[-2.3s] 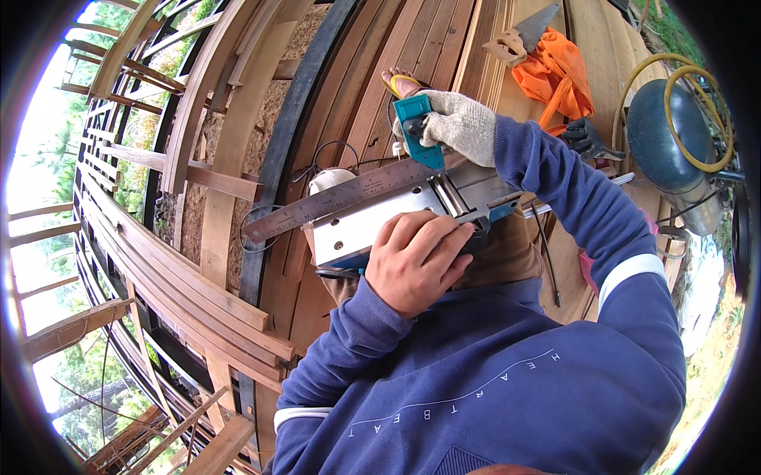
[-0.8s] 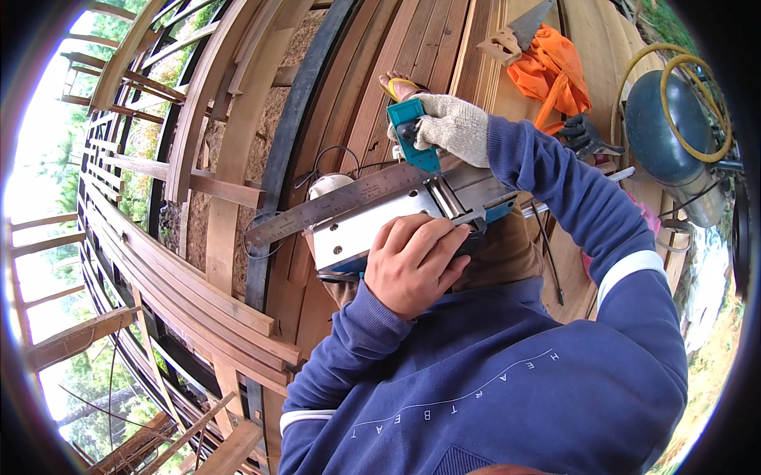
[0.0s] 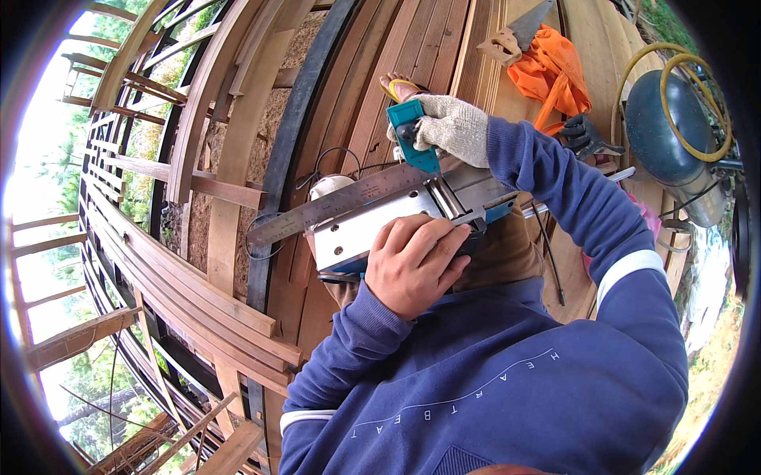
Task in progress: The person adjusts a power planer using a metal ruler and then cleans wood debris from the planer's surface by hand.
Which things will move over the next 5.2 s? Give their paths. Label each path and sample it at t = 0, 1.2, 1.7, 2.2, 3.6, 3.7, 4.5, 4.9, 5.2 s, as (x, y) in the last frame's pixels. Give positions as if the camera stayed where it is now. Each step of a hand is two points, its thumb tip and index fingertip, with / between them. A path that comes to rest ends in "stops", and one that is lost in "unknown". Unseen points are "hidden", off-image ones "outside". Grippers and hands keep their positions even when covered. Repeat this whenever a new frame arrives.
metal ruler square with teal handle: (360, 195) (360, 195) (361, 195) (359, 172) (370, 232) stops
right hand: (415, 132)/(393, 122) (414, 132)/(393, 125) (416, 135)/(393, 128) (428, 117)/(406, 113) (445, 158)/(413, 151) (445, 158)/(412, 151) (447, 163)/(411, 150) (445, 159)/(413, 151) (445, 157)/(414, 151)

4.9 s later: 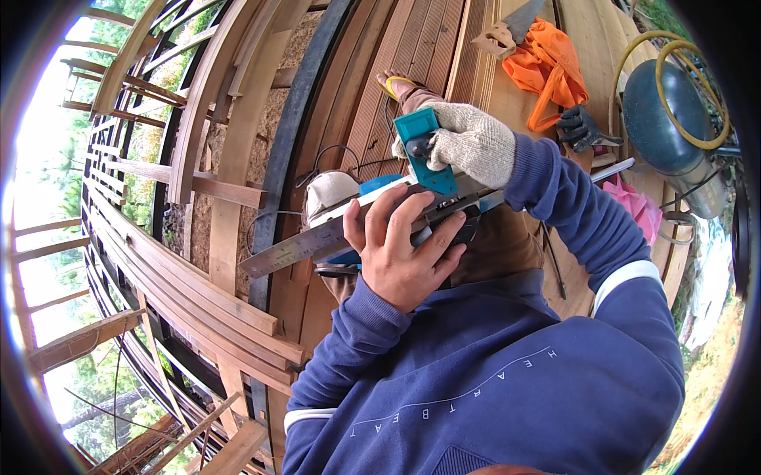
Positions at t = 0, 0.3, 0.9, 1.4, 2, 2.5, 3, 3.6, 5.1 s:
metal ruler square with teal handle: (366, 224) (366, 225) (366, 224) (365, 224) (366, 224) (366, 225) (345, 172) (350, 187) (354, 189)
right hand: (438, 151)/(407, 143) (438, 148)/(408, 143) (437, 148)/(407, 142) (439, 149)/(408, 144) (439, 148)/(408, 143) (432, 147)/(407, 142) (416, 102)/(389, 92) (404, 118)/(385, 116) (407, 121)/(386, 116)

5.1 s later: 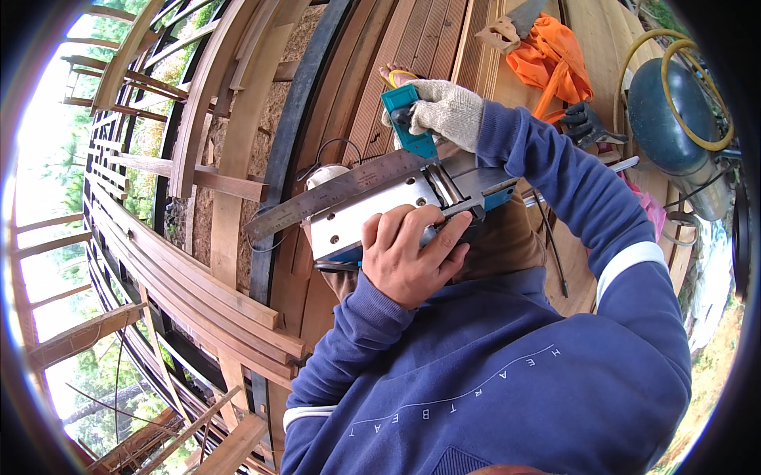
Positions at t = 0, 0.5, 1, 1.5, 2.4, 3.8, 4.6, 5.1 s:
metal ruler square with teal handle: (354, 183) (354, 184) (356, 183) (348, 169) (363, 217) (367, 222) stops
right hand: (408, 114)/(387, 109) (411, 117)/(388, 110) (409, 118)/(387, 110) (413, 104)/(385, 96) (445, 130)/(407, 121) (432, 142)/(405, 133) (443, 144)/(410, 140) (441, 147)/(410, 138)

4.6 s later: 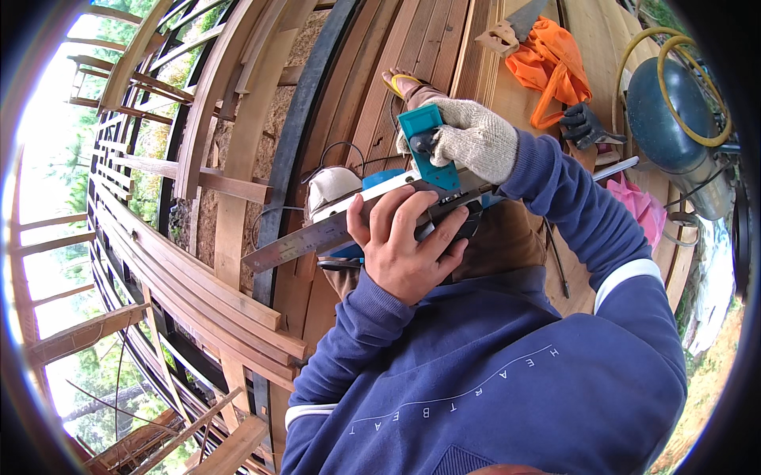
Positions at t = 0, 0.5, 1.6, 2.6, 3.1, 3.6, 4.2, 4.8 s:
teal and silver power planer: (413, 215) (414, 215) (408, 200) stops
metal ruler square with teal handle: (369, 218) (370, 218) (347, 149) (357, 182) stops
right hand: (442, 144)/(410, 140) (440, 146)/(409, 138) (416, 90)/(397, 91) (413, 120)/(390, 116) stops

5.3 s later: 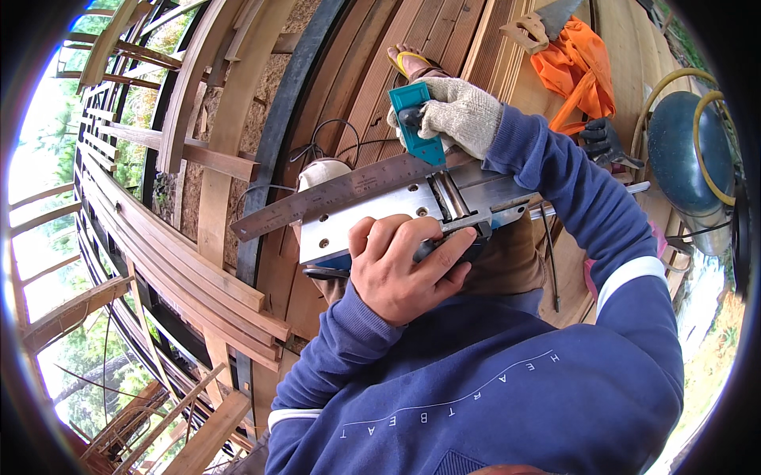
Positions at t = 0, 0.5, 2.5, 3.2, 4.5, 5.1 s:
teal and silver power planer: (411, 215) (412, 214) (431, 214) (436, 213) (422, 242) (424, 248)
metal ruler square with teal handle: (356, 185) (356, 185) (346, 171) (342, 153) (545, 159) (548, 149)
left hand: (454, 266)/(470, 236) (452, 266)/(470, 236) (432, 246)/(445, 208) (435, 255)/(447, 218) (459, 294)/(488, 275) (461, 305)/(491, 287)
right hand: (423, 120)/(396, 110) (424, 118)/(395, 111) (393, 115)/(379, 113) (408, 102)/(390, 93) (584, 197)/(595, 169) (532, 210)/(510, 166)

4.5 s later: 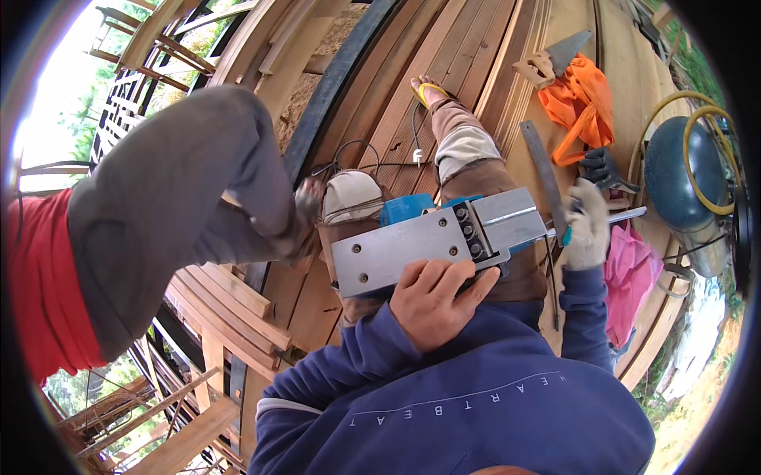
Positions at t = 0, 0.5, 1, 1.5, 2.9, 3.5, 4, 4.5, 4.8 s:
teal and silver power planer: (438, 242) (439, 249) (455, 246) stops
left hand: (468, 293)/(495, 272) (469, 303)/(497, 284) (459, 229)/(457, 219) (461, 222)/(458, 216) (464, 220)/(464, 215) (468, 240)/(464, 233) stops
right hand: (583, 217)/(593, 192) (534, 221)/(516, 183) (531, 225)/(517, 186) (526, 225)/(516, 186) (527, 221)/(515, 183) stops

